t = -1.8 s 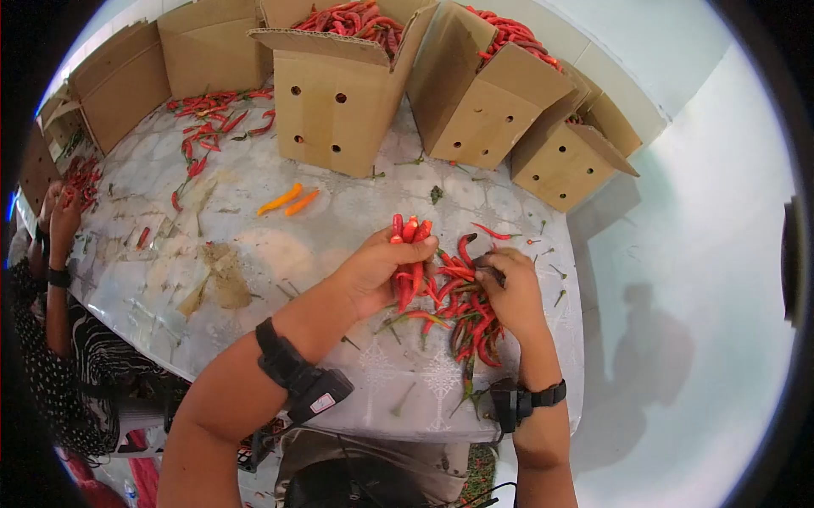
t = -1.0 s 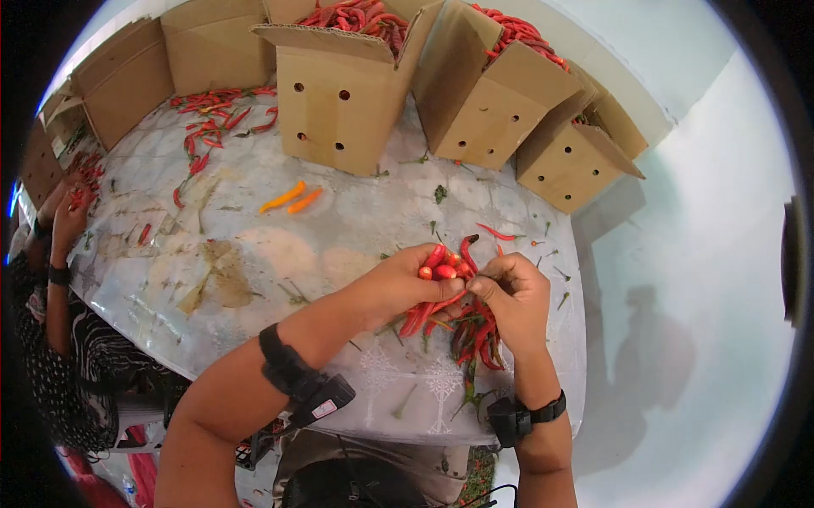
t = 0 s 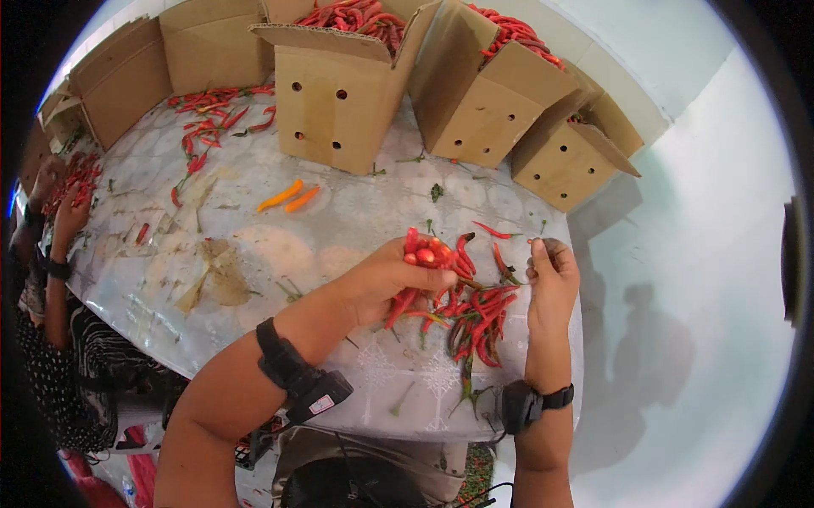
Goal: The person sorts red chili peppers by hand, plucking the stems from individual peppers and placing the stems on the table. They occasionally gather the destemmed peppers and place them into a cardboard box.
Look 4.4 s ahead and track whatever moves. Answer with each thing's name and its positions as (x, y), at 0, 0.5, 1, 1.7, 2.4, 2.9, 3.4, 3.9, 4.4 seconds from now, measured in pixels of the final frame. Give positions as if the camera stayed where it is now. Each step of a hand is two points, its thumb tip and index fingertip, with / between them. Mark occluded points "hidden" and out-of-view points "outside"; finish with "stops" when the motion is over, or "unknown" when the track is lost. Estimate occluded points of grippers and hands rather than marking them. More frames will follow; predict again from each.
bunch of red chili peppers: (422, 264) (402, 246) (420, 267) (425, 277) (430, 279) (409, 253) (404, 249) (411, 253) (420, 262)
slender red chili pepper: (499, 258) (493, 246) (484, 258) (432, 306) (442, 301) hidden hidden hidden hidden
red chili pepper: hidden hidden hidden hidden hidden hidden (470, 272) (465, 268) (453, 266)
left hand: (454, 271)/(450, 264) (421, 244)/(411, 237) (444, 269)/(441, 263) (452, 284)/(450, 279) (456, 297)/(457, 287) (441, 252)/(438, 251) (434, 241)/(428, 241) (441, 253)/(433, 247) (447, 259)/(444, 251)
right hand: (538, 243)/(536, 243) (503, 254)/(505, 235) (489, 269)/(491, 257) (465, 286)/(473, 272) (475, 281)/(481, 269) (535, 252)/(545, 247) (463, 276)/(468, 266) (473, 267)/(487, 259) (450, 280)/(456, 279)

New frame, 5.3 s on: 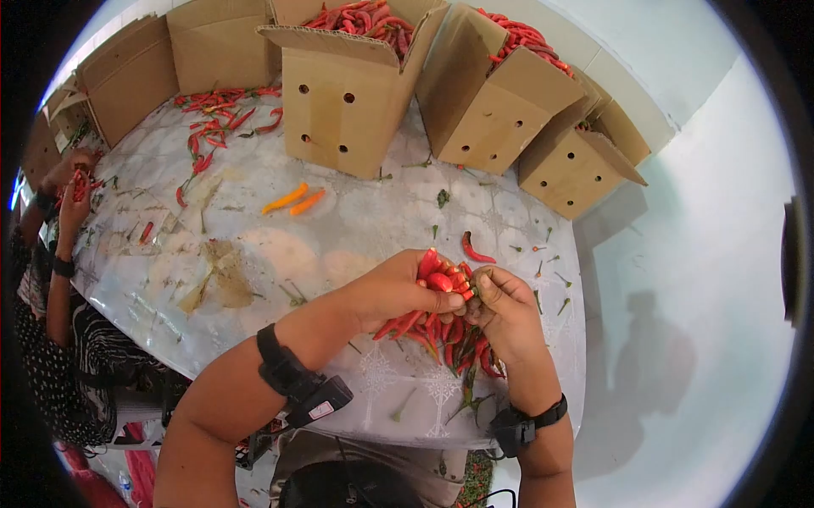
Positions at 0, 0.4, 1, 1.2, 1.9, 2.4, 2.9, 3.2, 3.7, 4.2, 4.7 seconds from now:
bunch of red chili peppers: (439, 287) (418, 267) (413, 262) (414, 263) (418, 265) (431, 278) (438, 288) (437, 287) (419, 268) (416, 265) (434, 280)
red chili pepper: hidden hidden (489, 304) (488, 303) (472, 298) (459, 292) (460, 303) (463, 299) hidden hidden hidden
left hand: (464, 302)/(463, 293) (447, 267)/(442, 269) (448, 255)/(436, 258) (449, 259)/(437, 259) (448, 263)/(442, 262) (463, 285)/(459, 279) (466, 309)/(463, 296) (465, 307)/(463, 291) (449, 272)/(443, 263) (445, 263)/(443, 259) (467, 289)/(461, 277)
right hand: (482, 274)/(470, 284) (586, 262)/(591, 257) (509, 301)/(509, 288) (505, 288)/(509, 278) (495, 290)/(497, 280) (481, 287)/(483, 277) (480, 290)/(473, 290) (487, 279)/(476, 284) (490, 300)/(498, 286) (478, 303)/(479, 288) (485, 279)/(485, 271)

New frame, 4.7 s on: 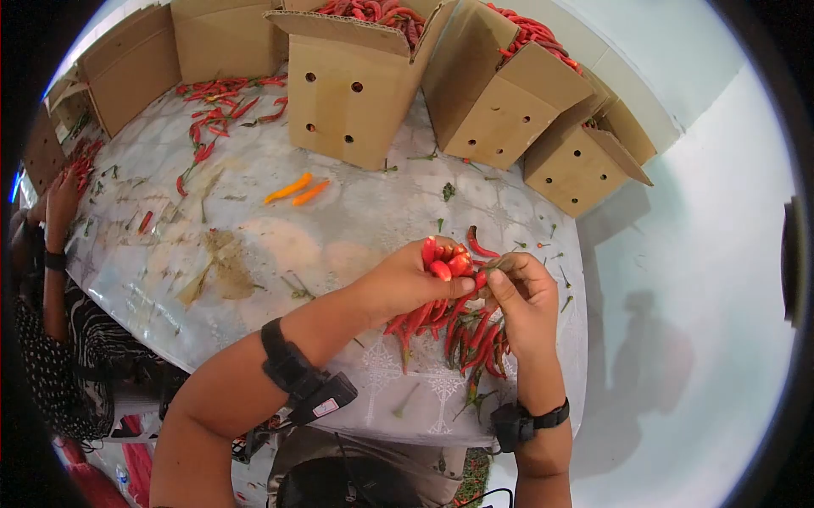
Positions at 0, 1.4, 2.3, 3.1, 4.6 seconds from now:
bunch of red chili peppers: (441, 273) (444, 273) (414, 255) (436, 271) (407, 244)
dark red-green chili pepper: hidden hidden (474, 290) (469, 281) (490, 265)
left hand: (475, 283)/(469, 271) (479, 283)/(484, 276) (444, 240)/(440, 246) (468, 281)/(468, 275) (440, 235)/(439, 237)
right hand: (493, 273)/(493, 265) (505, 266)/(510, 266) (482, 294)/(484, 279) (480, 279)/(482, 274) (489, 276)/(493, 258)

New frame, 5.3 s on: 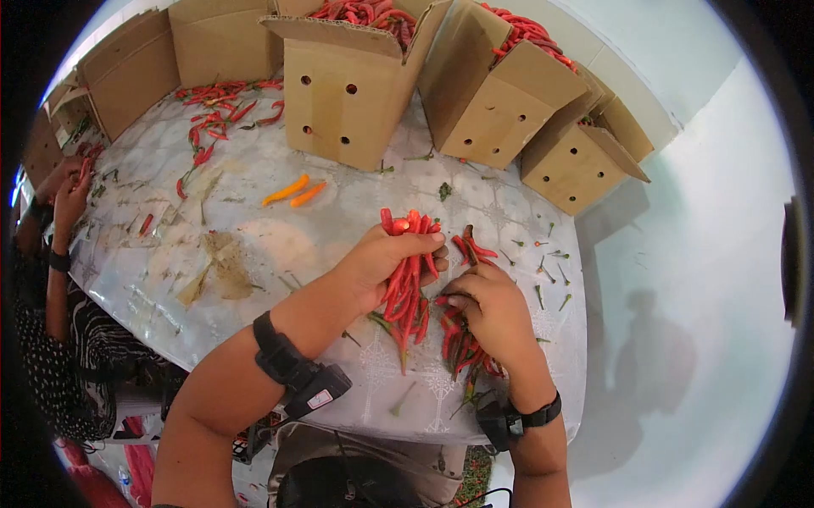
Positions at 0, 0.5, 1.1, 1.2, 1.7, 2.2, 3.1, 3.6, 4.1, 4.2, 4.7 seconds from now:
bunch of red chili peppers: (408, 249) (418, 258) (416, 258) (420, 259) (411, 252) (416, 258) (437, 278) (403, 253) (402, 251) (401, 251) (406, 255)
red chili pepper: (448, 301) (475, 256) (448, 260) hidden hidden hidden hidden hidden hidden hidden hidden
red chili pepper with green stem: hidden hidden hidden (446, 285) (441, 303) (473, 267) (460, 292) hidden hidden hidden hidden
green-tipped red chili pepper: hidden hidden hidden hidden hidden hidden hidden hidden hidden (494, 287) (491, 262)
left hand: (437, 234)/(436, 237) (449, 255)/(450, 249) (445, 255)/(446, 246) (449, 258)/(451, 249) (437, 244)/(438, 240) (447, 258)/(440, 249) (466, 303)/(465, 284) (427, 242)/(426, 244) (430, 244)/(426, 242) (433, 243)/(426, 239) (436, 251)/(433, 250)
right hand: (457, 303)/(458, 294) (478, 267)/(485, 256) (464, 278)/(465, 260) (465, 281)/(464, 267) (467, 283)/(469, 274) (497, 265)/(499, 259) (488, 261)/(478, 267) (527, 255)/(544, 236) (486, 286)/(491, 269) (492, 278)/(498, 266) (495, 261)/(502, 247)

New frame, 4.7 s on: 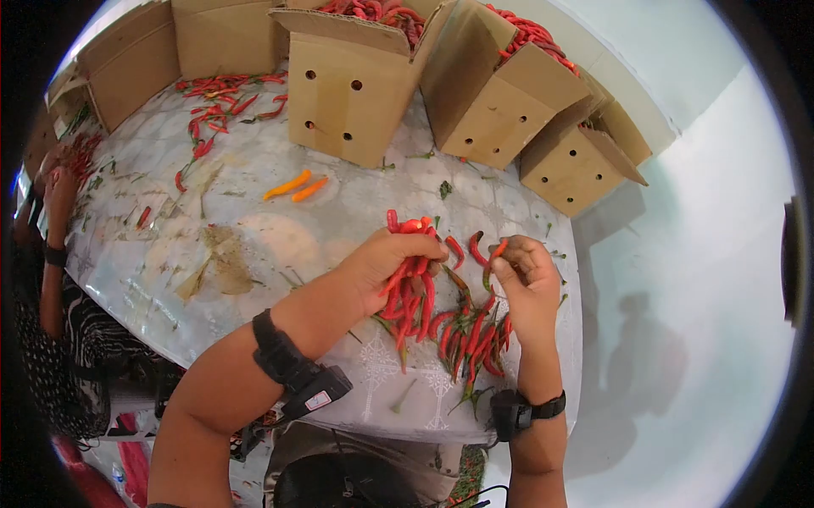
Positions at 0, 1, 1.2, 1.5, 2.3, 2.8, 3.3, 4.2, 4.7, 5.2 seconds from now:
bunch of red chili peppers: (410, 251) (434, 262) (431, 262) (431, 267) (405, 245) (414, 255) (434, 267) (408, 241) (409, 248) (430, 267)
green-tipped red chili pepper: (492, 260) (472, 270) (467, 276) (460, 292) hidden hidden hidden hidden hidden hidden
red chili pepper with green stem: hidden hidden hidden hidden (422, 323) (459, 286) (454, 293) hidden hidden hidden
long red chili pepper: hidden hidden hidden hidden hidden (409, 330) (409, 330) (409, 330) (419, 312) (436, 304)
left hand: (439, 249)/(436, 248) (470, 269)/(460, 254) (468, 275)/(459, 255) (468, 280)/(460, 263) (439, 235)/(432, 237) (451, 258)/(443, 251) (461, 298)/(453, 278) (432, 231)/(434, 230) (442, 248)/(437, 242) (457, 289)/(452, 272)
right hand: (497, 260)/(503, 246) (472, 283)/(473, 272) (479, 274)/(482, 263) (481, 274)/(479, 271) (429, 312)/(437, 294) (480, 271)/(482, 264) (475, 274)/(478, 274) (594, 259)/(562, 257) (447, 314)/(449, 297) (469, 289)/(476, 281)

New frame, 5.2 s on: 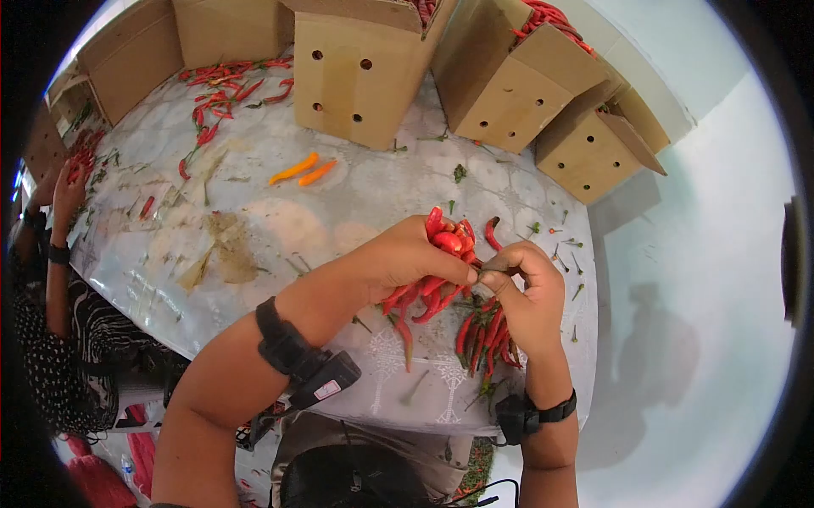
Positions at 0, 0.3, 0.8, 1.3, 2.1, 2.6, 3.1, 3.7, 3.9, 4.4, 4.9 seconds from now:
bunch of red chili peppers: (445, 254) (444, 250) (448, 252) (449, 257) (445, 255) (451, 259) (432, 239) (440, 246) (439, 244) (445, 254) (443, 251)
left hand: (474, 278)/(468, 259) (477, 269)/(471, 255) (477, 278)/(475, 257) (478, 284)/(478, 257) (477, 281)/(473, 255) (472, 296)/(477, 262) (460, 240)/(462, 233) (470, 268)/(462, 245) (464, 274)/(461, 247) (473, 284)/(473, 260) (470, 280)/(466, 255)
right hand: (486, 278)/(494, 269) (491, 270)/(502, 269) (487, 271)/(487, 269) (503, 253)/(480, 264) (489, 266)/(492, 267) (520, 246)/(496, 269) (478, 282)/(487, 263) (486, 267)/(487, 265) (483, 267)/(485, 265) (490, 275)/(478, 277) (481, 273)/(484, 281)

